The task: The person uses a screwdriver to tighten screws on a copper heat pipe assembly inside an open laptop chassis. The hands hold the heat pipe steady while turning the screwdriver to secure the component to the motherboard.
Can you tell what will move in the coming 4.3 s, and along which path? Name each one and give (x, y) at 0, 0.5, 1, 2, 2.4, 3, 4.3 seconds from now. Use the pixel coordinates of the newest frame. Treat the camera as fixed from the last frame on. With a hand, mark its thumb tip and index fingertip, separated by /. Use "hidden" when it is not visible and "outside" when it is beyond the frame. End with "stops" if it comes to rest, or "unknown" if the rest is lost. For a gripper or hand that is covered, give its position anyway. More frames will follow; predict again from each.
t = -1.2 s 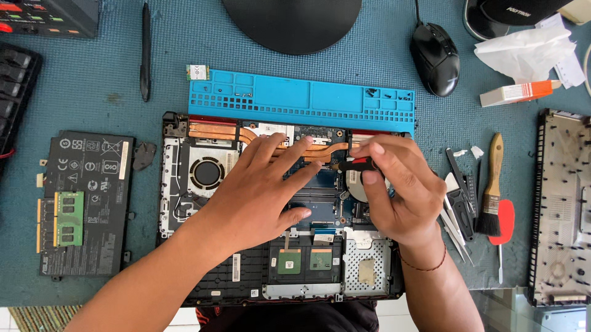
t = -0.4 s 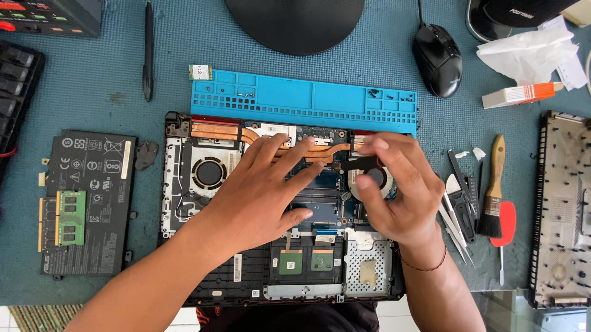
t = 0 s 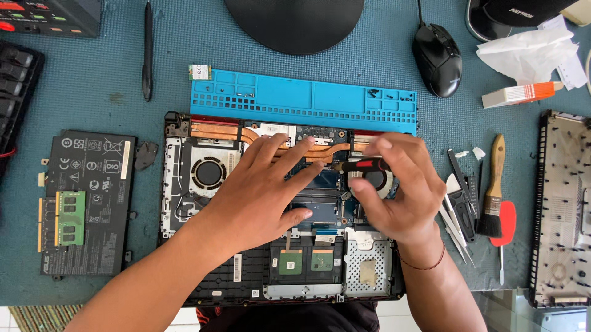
right hand: (355, 179)/(381, 143) (356, 177)/(376, 145) (366, 177)/(375, 147) (360, 168)/(370, 150) (360, 172)/(365, 154) (356, 175)/(371, 148) (354, 166)/(378, 142)

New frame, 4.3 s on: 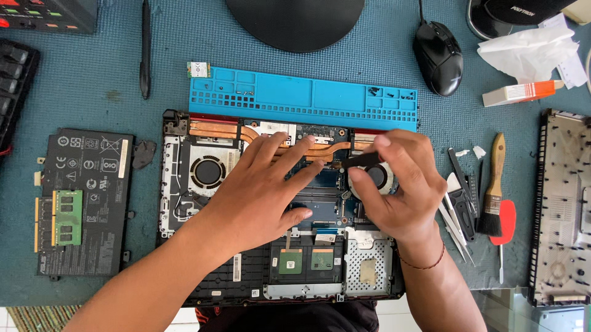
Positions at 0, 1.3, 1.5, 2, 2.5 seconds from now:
right hand: (355, 165)/(379, 141) (358, 177)/(371, 151) (367, 173)/(370, 151) (361, 171)/(373, 153) (357, 172)/(362, 157)

